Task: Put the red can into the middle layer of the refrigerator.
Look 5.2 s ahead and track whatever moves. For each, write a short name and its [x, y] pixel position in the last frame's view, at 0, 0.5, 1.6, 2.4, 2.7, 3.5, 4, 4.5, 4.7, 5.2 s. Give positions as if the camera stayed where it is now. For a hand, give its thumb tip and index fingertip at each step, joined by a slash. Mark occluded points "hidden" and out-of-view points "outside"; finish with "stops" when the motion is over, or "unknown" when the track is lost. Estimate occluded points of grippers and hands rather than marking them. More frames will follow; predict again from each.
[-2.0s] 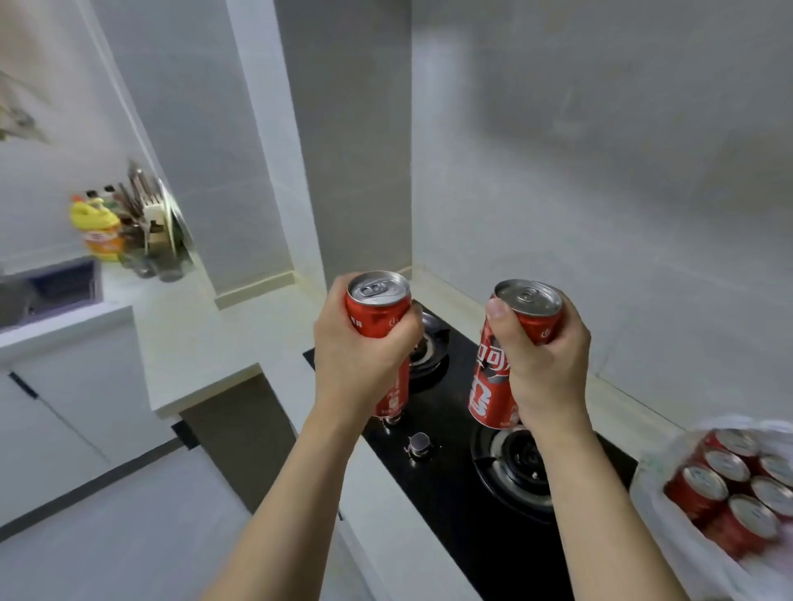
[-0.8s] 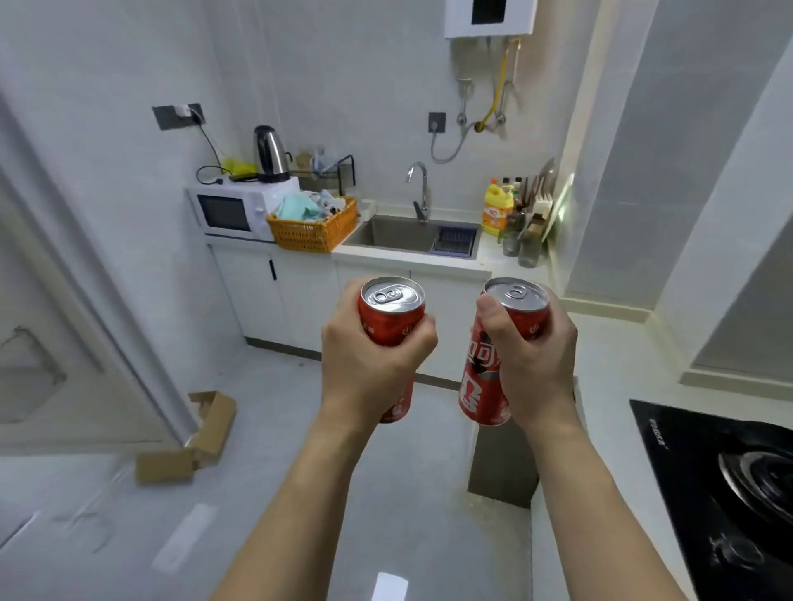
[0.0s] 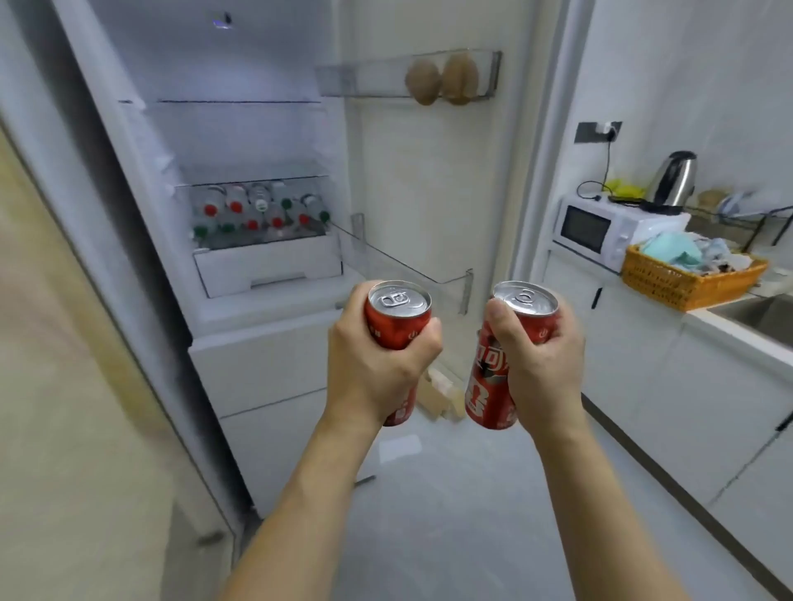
red cola can: [396, 351] [202, 375] [291, 262] [234, 213] [243, 201] [205, 147] [201, 141] [197, 141] stops
red cola can: [507, 356] [268, 363] [351, 225] [265, 178] [275, 163] [229, 126] [228, 122] [229, 126] [229, 127] [224, 131]
left hand: [437, 323]/[410, 300] [271, 321]/[238, 307] [323, 243]/[302, 233] [258, 205]/[241, 195] [263, 195]/[245, 184] [221, 138]/[207, 131] [213, 127]/[200, 124] [207, 123]/[188, 122] [205, 123]/[184, 121] [199, 126]/[172, 118]
right hand: [489, 304]/[501, 293] [312, 296]/[331, 284] [355, 219]/[366, 219] [283, 188]/[296, 186] [283, 173]/[292, 175] [240, 124]/[250, 128] [227, 118]/[237, 123] [226, 116]/[240, 121] [227, 118]/[243, 118] [224, 126]/[234, 122]

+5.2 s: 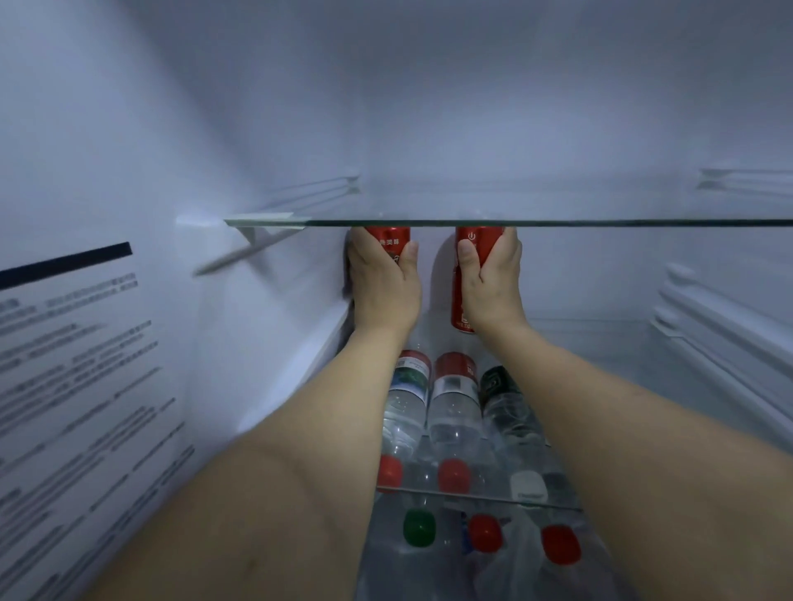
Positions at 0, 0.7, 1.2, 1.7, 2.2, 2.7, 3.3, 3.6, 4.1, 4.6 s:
red cola can: [387, 275] [390, 269] [393, 266] [394, 267] [394, 269] [382, 292] [382, 292] [382, 292] [382, 292] hidden
red cola can: [477, 275] [471, 268] [439, 267] [440, 269] [438, 277] [438, 277] [438, 277] [438, 277] [438, 277] hidden
left hand: [410, 240]/[359, 220] [406, 247]/[361, 225] [403, 249]/[365, 216] [403, 249]/[360, 216] [408, 248]/[359, 222] [477, 395]/[423, 301] [627, 522]/[554, 374] [742, 582]/[657, 398] unknown
right hand: [466, 239]/[488, 228] [465, 246]/[485, 225] [445, 258]/[454, 244] [444, 257]/[453, 243] [464, 284]/[476, 277] [539, 429]/[576, 353] outside/[792, 481] outside unknown

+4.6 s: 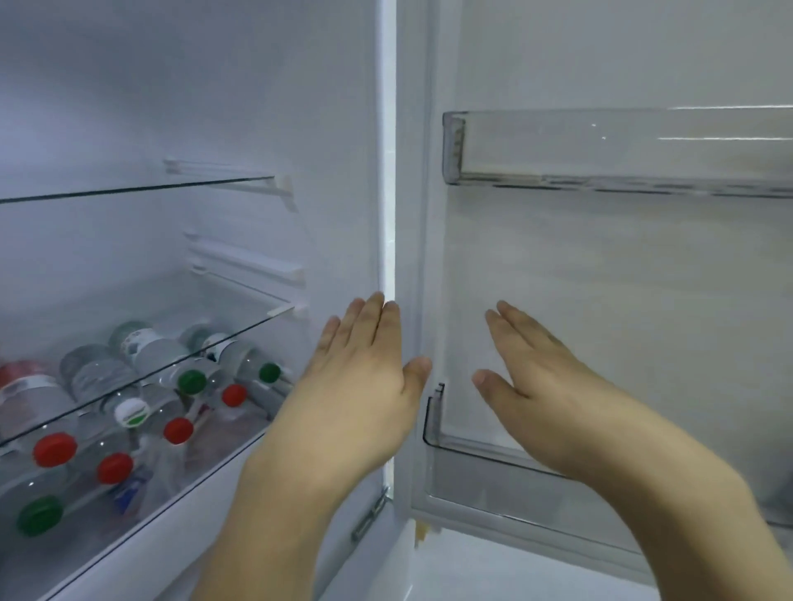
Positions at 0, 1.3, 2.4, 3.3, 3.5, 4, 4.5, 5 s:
left hand: [420, 340]/[390, 281] [722, 399]/[707, 318] unknown
right hand: [479, 355]/[489, 293] [772, 416]/outside unknown

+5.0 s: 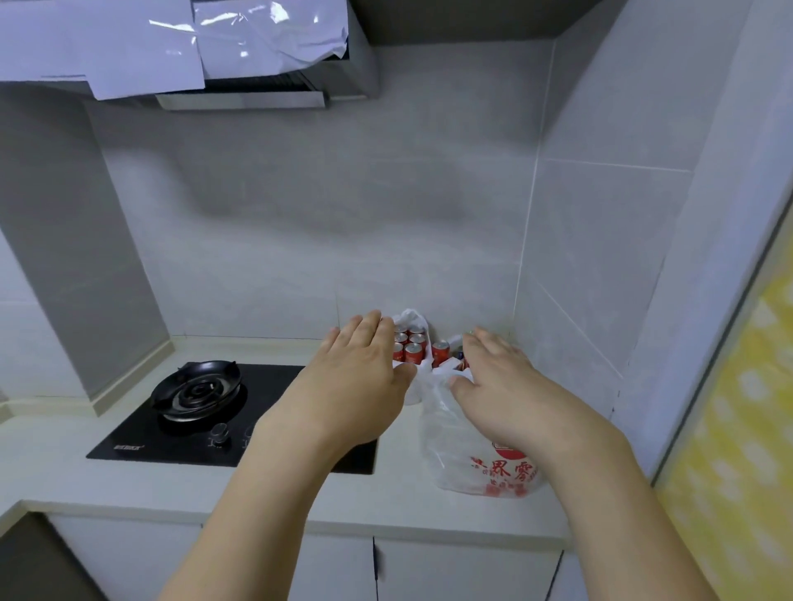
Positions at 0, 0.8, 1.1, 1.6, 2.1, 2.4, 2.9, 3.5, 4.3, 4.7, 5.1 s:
red cola can: [398, 353] [398, 353] [398, 353] [398, 353] [398, 353] [394, 350] [397, 364] [388, 336] [345, 276] [314, 284] [247, 300]
red cola can: [414, 354] [414, 354] [414, 354] [414, 354] [414, 354] [411, 351] [415, 363] [412, 332] [386, 276] [361, 277] [299, 287]
left hand: [408, 352]/[391, 304] [358, 289]/[348, 262] [358, 289]/[349, 266] [375, 276]/[369, 257] [387, 310]/[384, 299] [393, 335]/[391, 329] [399, 356]/[391, 343] [393, 328]/[388, 318] [355, 251]/[343, 242] [324, 255]/[310, 252] [260, 264]/[240, 262]
right hand: [458, 363]/[462, 320] [391, 297]/[397, 272] [388, 294]/[394, 274] [407, 287]/[413, 270] [408, 319]/[410, 316] [408, 344]/[416, 340] [405, 359]/[417, 355] [404, 324]/[416, 321] [374, 247]/[380, 250] [348, 249]/[351, 252] [283, 260]/[283, 262]

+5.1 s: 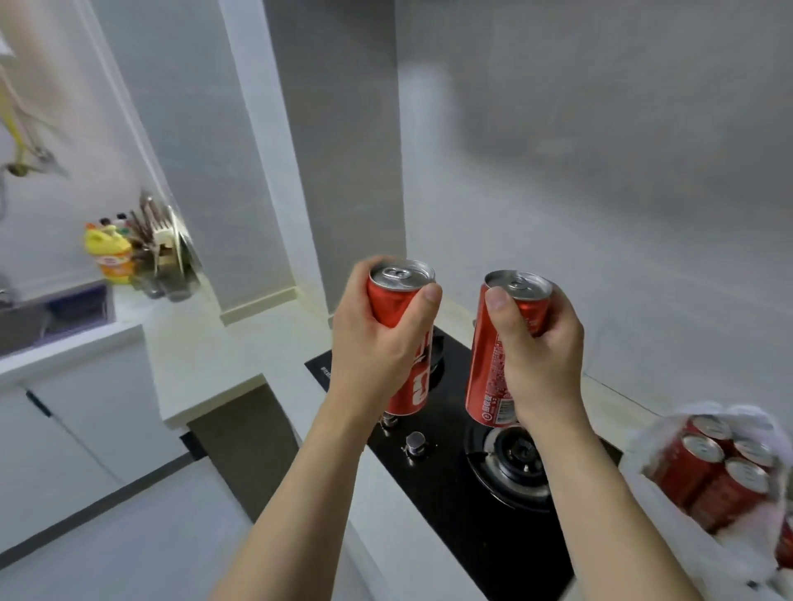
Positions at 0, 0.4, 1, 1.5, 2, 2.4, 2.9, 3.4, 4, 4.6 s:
red cola can: [403, 337] [174, 388] outside outside hidden hidden hidden hidden hidden hidden
red cola can: [506, 348] [298, 374] [70, 413] outside hidden hidden hidden hidden hidden hidden
left hand: [438, 287]/[412, 269] [193, 328]/[161, 301] outside unknown
right hand: [488, 291]/[497, 286] [245, 317]/[283, 304] outside/[27, 345] outside unknown

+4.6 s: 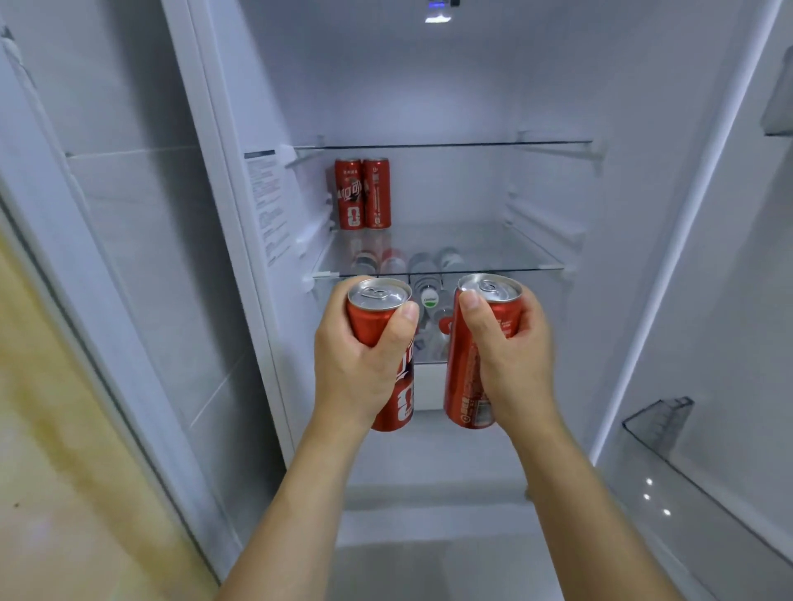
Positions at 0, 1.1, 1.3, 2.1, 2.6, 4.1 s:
red cola can: [383, 353] [389, 211] [396, 205] [394, 193] [402, 194] [403, 186]
red cola can: [481, 351] [439, 210] [434, 205] [431, 196] [427, 195] [428, 186]
left hand: [412, 303]/[391, 285] [409, 173]/[383, 168] [417, 169]/[390, 164] [402, 185]/[373, 163] [408, 210]/[384, 176] [422, 215]/[409, 193]
right hand: [455, 287]/[473, 284] [430, 168]/[439, 177] [420, 169]/[431, 176] [432, 183]/[443, 170] [429, 193]/[441, 182] [457, 235]/[475, 211]

